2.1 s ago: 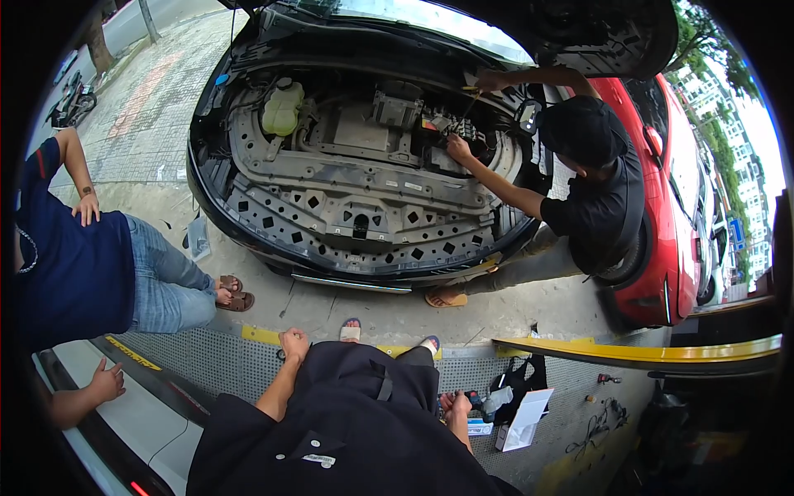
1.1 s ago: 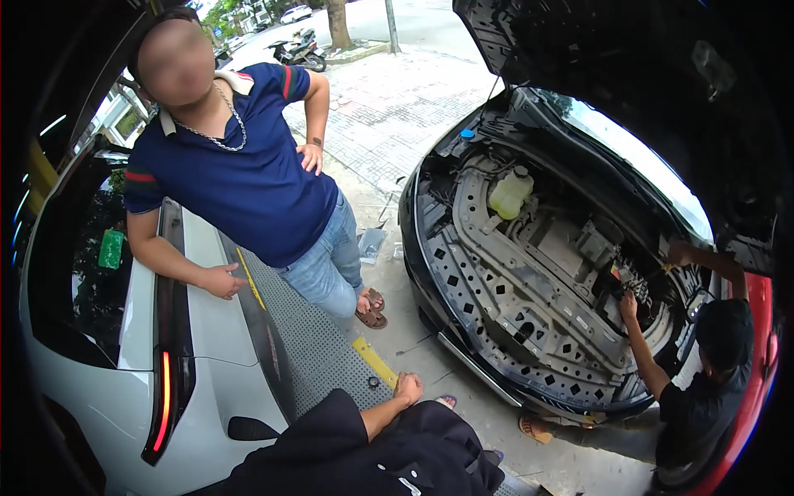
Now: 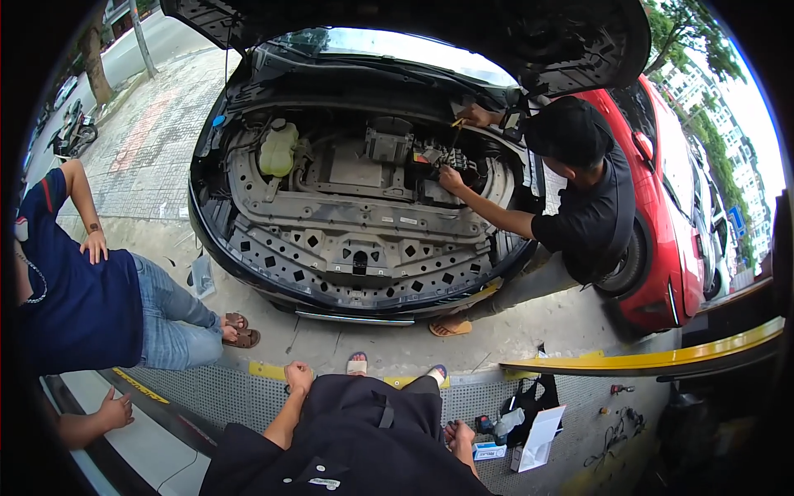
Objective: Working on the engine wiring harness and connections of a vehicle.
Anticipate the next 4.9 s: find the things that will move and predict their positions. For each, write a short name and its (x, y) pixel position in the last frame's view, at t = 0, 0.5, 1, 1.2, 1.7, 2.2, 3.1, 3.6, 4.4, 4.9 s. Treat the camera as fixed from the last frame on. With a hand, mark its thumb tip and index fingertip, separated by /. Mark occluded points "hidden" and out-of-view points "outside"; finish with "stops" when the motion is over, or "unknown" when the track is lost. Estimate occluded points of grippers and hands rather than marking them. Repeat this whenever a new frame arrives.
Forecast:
left hand: (306, 367)/(305, 367) (303, 370)/(303, 370) (301, 368)/(300, 368) (299, 364)/(298, 364) (301, 349)/(301, 348) (308, 339)/(307, 339) (329, 333)/(326, 333) (346, 348)/(345, 346) (293, 373)/(290, 375) (338, 375)/(327, 370)
right hand: (457, 421)/(456, 422) (465, 408)/(461, 408) (458, 417)/(454, 418) (454, 421)/(449, 420) (441, 433)/(437, 432) (431, 444)/(428, 443) (418, 464)/(415, 462) (399, 478)/(395, 476) (404, 437)/(400, 438) (409, 409)/(403, 408)

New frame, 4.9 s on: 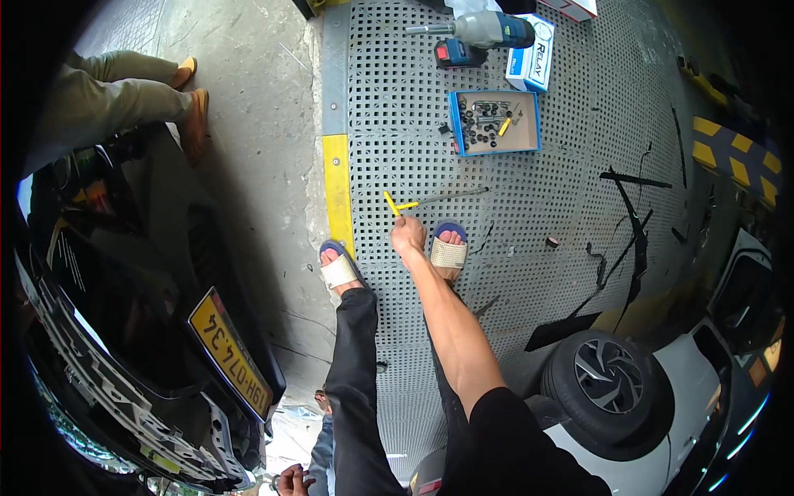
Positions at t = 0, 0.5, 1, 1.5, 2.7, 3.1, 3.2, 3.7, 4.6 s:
left hand: (297, 473)/(298, 467) (311, 453)/(313, 448) (303, 435)/(306, 428) (283, 393)/(290, 382) (643, 380)/(647, 373) (690, 325)/(687, 314) (705, 303)/(702, 293) (681, 296)/(674, 287) outside
right hand: (398, 219)/(398, 224) (459, 271)/(460, 265) (525, 376)/(517, 377) (497, 397)/(491, 397) (714, 59)/(714, 63) (707, 94)/(701, 84) (703, 88)/(696, 77) (654, 17)/(642, 16) (261, 487)/(263, 475)

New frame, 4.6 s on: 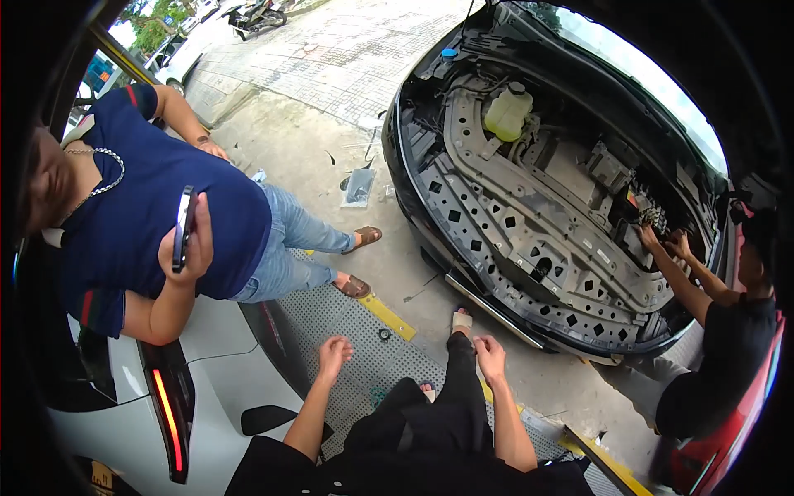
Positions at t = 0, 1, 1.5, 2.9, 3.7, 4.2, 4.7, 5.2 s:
clear plastic bag of zip ties: (359, 187) (356, 191) (347, 193) (539, 362) (575, 348) (578, 348) (581, 334) (594, 331)
left hand: (343, 340)/(347, 341) (362, 210)/(363, 217) (335, 201)/(338, 203) (529, 331)/(537, 303) (598, 319)/(585, 320) (606, 328)/(593, 328) (594, 310)/(585, 312) (602, 306)/(595, 309)
right hand: (477, 342)/(477, 345) (508, 272)/(511, 274) (498, 285)/(504, 286) (569, 363)/(577, 351) (630, 352)/(630, 356) (608, 331)/(607, 331) (618, 325)/(614, 324) (635, 327)/(630, 331)

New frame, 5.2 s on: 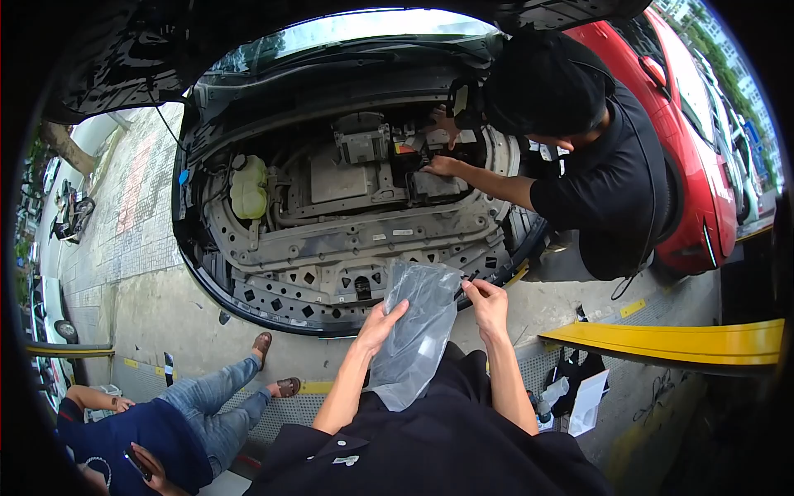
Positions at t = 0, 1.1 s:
clear plastic bag of zip ties: (413, 332) (414, 313)
left hand: (407, 304)/(412, 301) (402, 285)/(410, 285)
right hand: (463, 286)/(464, 289) (470, 254)/(472, 253)

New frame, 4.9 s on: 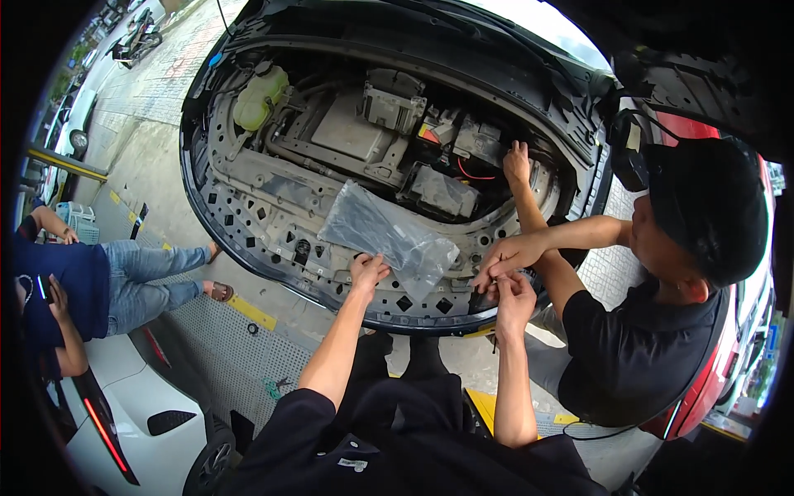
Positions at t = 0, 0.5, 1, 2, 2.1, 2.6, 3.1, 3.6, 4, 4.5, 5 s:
clear plastic bag of zip ties: (388, 239) (371, 233) (379, 235) (376, 254) (375, 254) (351, 239) (358, 237) (354, 239) (350, 226) (371, 199) (371, 199)
black zip tie: hidden hidden (417, 123) (482, 192) (479, 188) (482, 191) (473, 179) (472, 177) (468, 175) (466, 175) hidden
red wire harness with blue relay: (471, 175) (471, 175) (471, 175) (471, 175) (471, 175) (471, 175) (471, 175) (471, 175) (471, 175) (461, 172) (457, 164)
left hand: (379, 253)/(376, 256) (378, 252)/(369, 260) (381, 252)/(371, 260) (357, 262)/(351, 266) (361, 260)/(357, 266) (328, 236)/(328, 239) (332, 237)/(331, 246) (349, 239)/(349, 244) (333, 232)/(335, 254) (450, 175)/(452, 175) (463, 175)/(450, 171)
right hand: (502, 273)/(499, 273) (403, 214)/(402, 205) (422, 134)/(426, 133) (486, 211)/(493, 209) (488, 209)/(495, 207) (488, 200)/(494, 196) (482, 178)/(485, 174) stops

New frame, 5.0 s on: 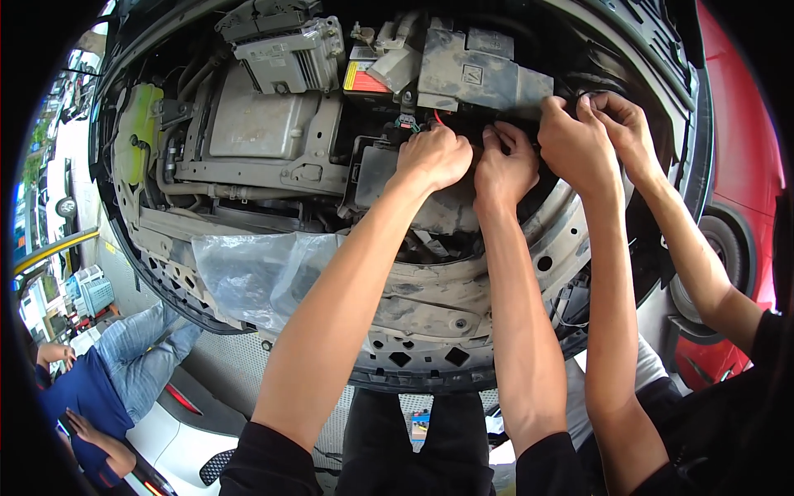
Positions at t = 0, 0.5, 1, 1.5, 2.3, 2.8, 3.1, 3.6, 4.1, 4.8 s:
red wire harness with blue relay: (442, 123) (457, 132) (471, 141) (467, 138) (472, 128) (468, 128) (459, 126) (451, 126) (456, 127) hidden
left hand: (458, 143)/(434, 136) (440, 115)/(443, 112) (450, 111)/(459, 104) (442, 113)/(458, 104) (434, 113)/(454, 108) (428, 113)/(444, 103) (422, 111)/(441, 99) (414, 112)/(431, 94) (410, 112)/(430, 96) (434, 114)/(429, 126)
right hand: (490, 133)/(498, 127) (479, 139)/(482, 131) (505, 159)/(513, 151) (492, 137)/(496, 135) (487, 131)/(488, 125) (486, 131)/(487, 128) (480, 129)/(479, 122) (474, 131)/(470, 124) (472, 132)/(473, 126) (465, 132)/(459, 126)

